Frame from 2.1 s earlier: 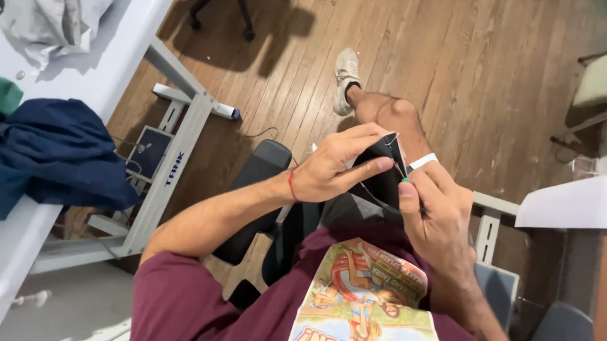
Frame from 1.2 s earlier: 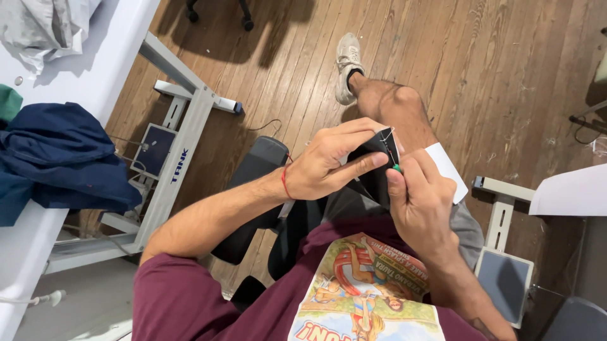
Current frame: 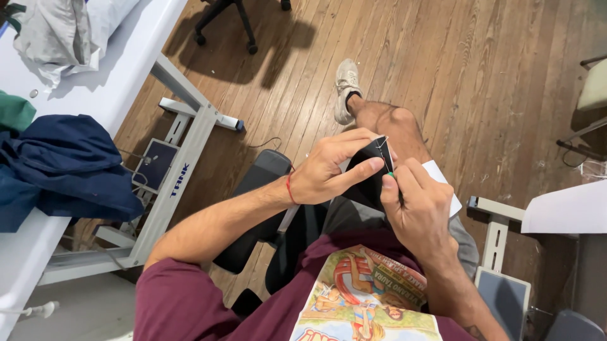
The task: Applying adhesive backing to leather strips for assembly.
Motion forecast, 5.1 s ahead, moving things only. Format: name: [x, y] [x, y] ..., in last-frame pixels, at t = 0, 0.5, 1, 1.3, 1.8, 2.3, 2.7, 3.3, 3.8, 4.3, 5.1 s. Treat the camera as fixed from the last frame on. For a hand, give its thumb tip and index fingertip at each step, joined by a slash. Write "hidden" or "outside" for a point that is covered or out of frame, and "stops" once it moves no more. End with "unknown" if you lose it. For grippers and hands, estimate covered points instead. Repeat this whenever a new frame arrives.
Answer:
black leather piece with white backing: [372, 166] [375, 173] [382, 182] [382, 185] [385, 195] [389, 190] [381, 174] [360, 211] [364, 149] [368, 166] [364, 171]
green-handled seam ripper: [391, 174] [393, 167] [452, 156] [458, 161] [439, 144] [472, 161] [472, 171] [462, 162] [453, 149] [394, 187] [382, 184]
left hand: [382, 160]/[384, 166] [385, 168]/[385, 167] [387, 175]/[387, 168] [392, 184]/[381, 179] [388, 195]/[376, 191] [383, 187]/[373, 183] [383, 189]/[374, 183] [360, 222]/[370, 207] [362, 146]/[334, 157] [368, 170]/[380, 163] [373, 174]/[379, 172]
right hand: [386, 178]/[394, 191] [393, 172]/[396, 187] [394, 168]/[429, 169] [396, 172]/[437, 171] [397, 175]/[430, 161] [429, 172]/[448, 170] [404, 178]/[449, 178] [385, 201]/[425, 177] [433, 168]/[438, 165] [391, 188]/[409, 201] [381, 187]/[390, 197]

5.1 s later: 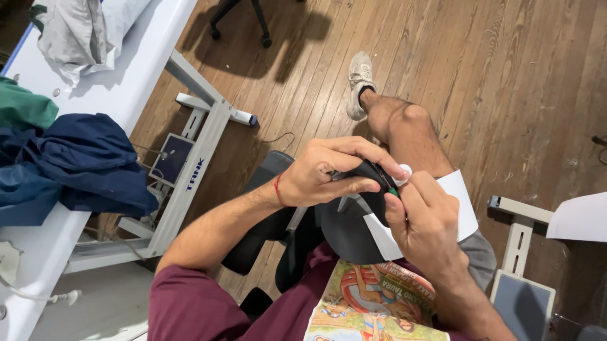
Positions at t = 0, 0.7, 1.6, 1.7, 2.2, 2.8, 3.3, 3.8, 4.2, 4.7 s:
black leather piece with white backing: [372, 182] [375, 184] [381, 189] [381, 189] [389, 181] [397, 185] [381, 160] [427, 153] [452, 232] [433, 227]
green-handled seam ripper: [393, 192] [394, 186] [451, 157] [454, 164] [480, 159] [505, 172] [493, 174] [495, 148] [493, 146] [442, 156]
left hand: [382, 186]/[388, 183] [385, 188]/[382, 189] [391, 193]/[386, 177] [394, 191]/[386, 180] [403, 187]/[391, 177] [415, 185]/[401, 178] [390, 147]/[388, 146] [399, 193]/[411, 177] [392, 236]/[421, 159] [415, 198]/[392, 183]
right hand: [391, 196]/[401, 205] [393, 192]/[396, 190] [390, 173]/[433, 178] [392, 173]/[435, 179] [401, 166]/[456, 171] [414, 171]/[470, 179] [417, 163]/[471, 180] [451, 147]/[472, 159] [434, 203]/[451, 155] [426, 191]/[457, 176]

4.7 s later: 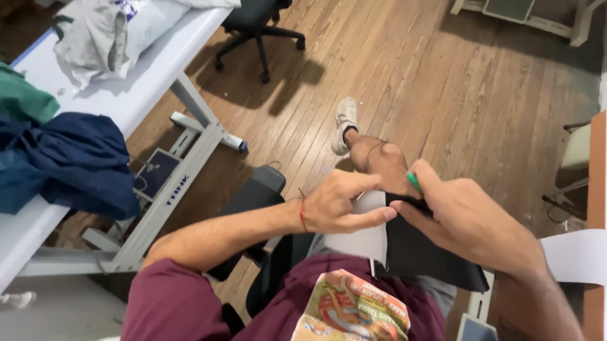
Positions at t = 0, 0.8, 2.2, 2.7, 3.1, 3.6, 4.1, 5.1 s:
black leather piece with white backing: [403, 239] [384, 236] [393, 216] [379, 195] [371, 186] [371, 184] [375, 175] [363, 211]
green-handled seam ripper: [413, 180] [410, 178] [434, 138] [433, 172] [382, 209] [377, 204] [378, 189] [423, 176]
left hand: [389, 210]/[370, 198] [376, 203]/[348, 202] [366, 193]/[365, 198] [360, 181]/[360, 178] [360, 188]/[362, 181] [360, 188]/[363, 181] [361, 189]/[366, 182] [356, 174]/[361, 185]
right hand: [399, 209]/[424, 198] [391, 204]/[421, 199] [395, 184]/[428, 161] [414, 184]/[416, 184] [379, 209]/[402, 224] [370, 204]/[396, 219] [373, 190]/[388, 210] [370, 186]/[403, 188]

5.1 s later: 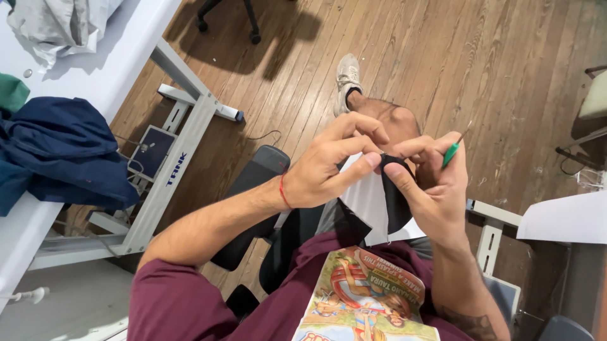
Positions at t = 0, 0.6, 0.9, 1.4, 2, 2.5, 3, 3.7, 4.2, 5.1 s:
black leather piece with white backing: [382, 197] [384, 199] [374, 198] [378, 188] [375, 187] [373, 190] [372, 210] [382, 230] [381, 227] [373, 191]
green-handled seam ripper: [451, 152] [457, 138] [434, 156] [396, 198] [391, 182] [388, 181] [418, 165] [440, 173] [445, 160] [406, 171]
left hand: [374, 157]/[379, 168] [382, 173]/[384, 180] [366, 167]/[369, 172] [373, 175]/[375, 178] [376, 172]/[377, 174] [381, 169]/[381, 173] [377, 180]/[370, 183] [384, 190]/[374, 210] [382, 198]/[372, 218] [379, 163]/[388, 171]
right hand: [388, 167]/[427, 168] [395, 167]/[438, 158] [411, 172]/[424, 170] [391, 195]/[412, 207] [395, 189]/[392, 195] [390, 188]/[386, 197] [382, 190]/[412, 187] [397, 184]/[423, 194] [391, 192]/[427, 175] [408, 173]/[414, 192]

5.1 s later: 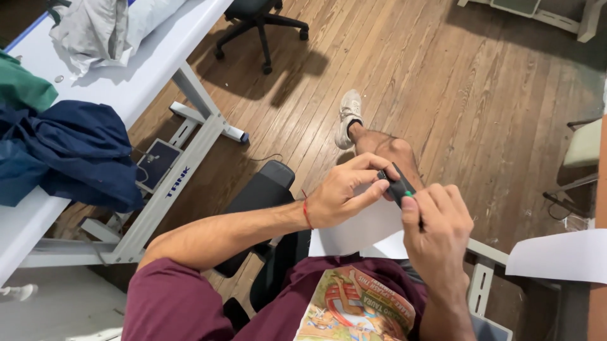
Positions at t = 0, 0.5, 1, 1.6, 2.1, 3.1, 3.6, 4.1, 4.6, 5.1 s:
black leather piece with white backing: [377, 210] [373, 204] [382, 198] [403, 182] [405, 186] [377, 243] [397, 262] [413, 241] [391, 193] [398, 186]
green-handled seam ripper: [408, 194] [397, 200] [401, 201] [406, 202] [402, 205] [433, 181] [480, 198] [462, 132] [424, 196] [407, 202]
left hand: [384, 185]/[391, 194] [383, 186]/[391, 192] [384, 184]/[392, 193] [390, 183]/[403, 186] [392, 192]/[401, 194] [390, 201]/[376, 213] [403, 224]/[395, 247] [391, 211]/[384, 240] [385, 172]/[395, 175] [385, 184]/[386, 192]
right hand: [409, 196]/[414, 214] [393, 201]/[402, 214] [400, 200]/[406, 216] [406, 203]/[422, 222] [403, 206]/[413, 225] [394, 202]/[424, 199] [426, 222]/[453, 212] [412, 197]/[448, 156] [431, 193]/[442, 206] [408, 201]/[426, 214]

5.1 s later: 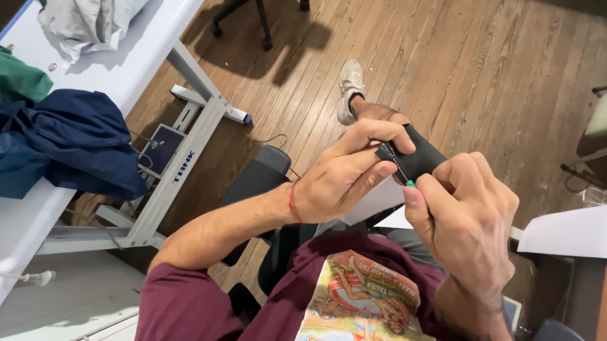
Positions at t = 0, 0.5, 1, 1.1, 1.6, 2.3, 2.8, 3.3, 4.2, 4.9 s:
black leather piece with white backing: [398, 169] [400, 162] [389, 170] [394, 177] [385, 196] [360, 188] [377, 212] [399, 236] [400, 222] [387, 171]
green-handled seam ripper: [410, 184] [403, 177] [405, 163] [438, 155] [436, 128] [374, 55] [431, 143] [439, 177] [462, 131] [440, 90]
left hand: [384, 168]/[386, 175] [382, 162]/[387, 170] [384, 165]/[388, 169] [386, 166]/[387, 175] [379, 155]/[372, 178] [363, 137]/[352, 159] [379, 171]/[362, 179] [397, 208]/[387, 210] [397, 197]/[397, 210] [369, 156]/[359, 171]
right hand: [410, 183]/[430, 196] [404, 178]/[419, 193] [414, 169]/[409, 179] [440, 163]/[426, 172] [396, 159]/[426, 150] [373, 52]/[364, 70] [392, 177]/[427, 162] [411, 199]/[437, 196] [417, 187]/[453, 152] [426, 106]/[415, 111]

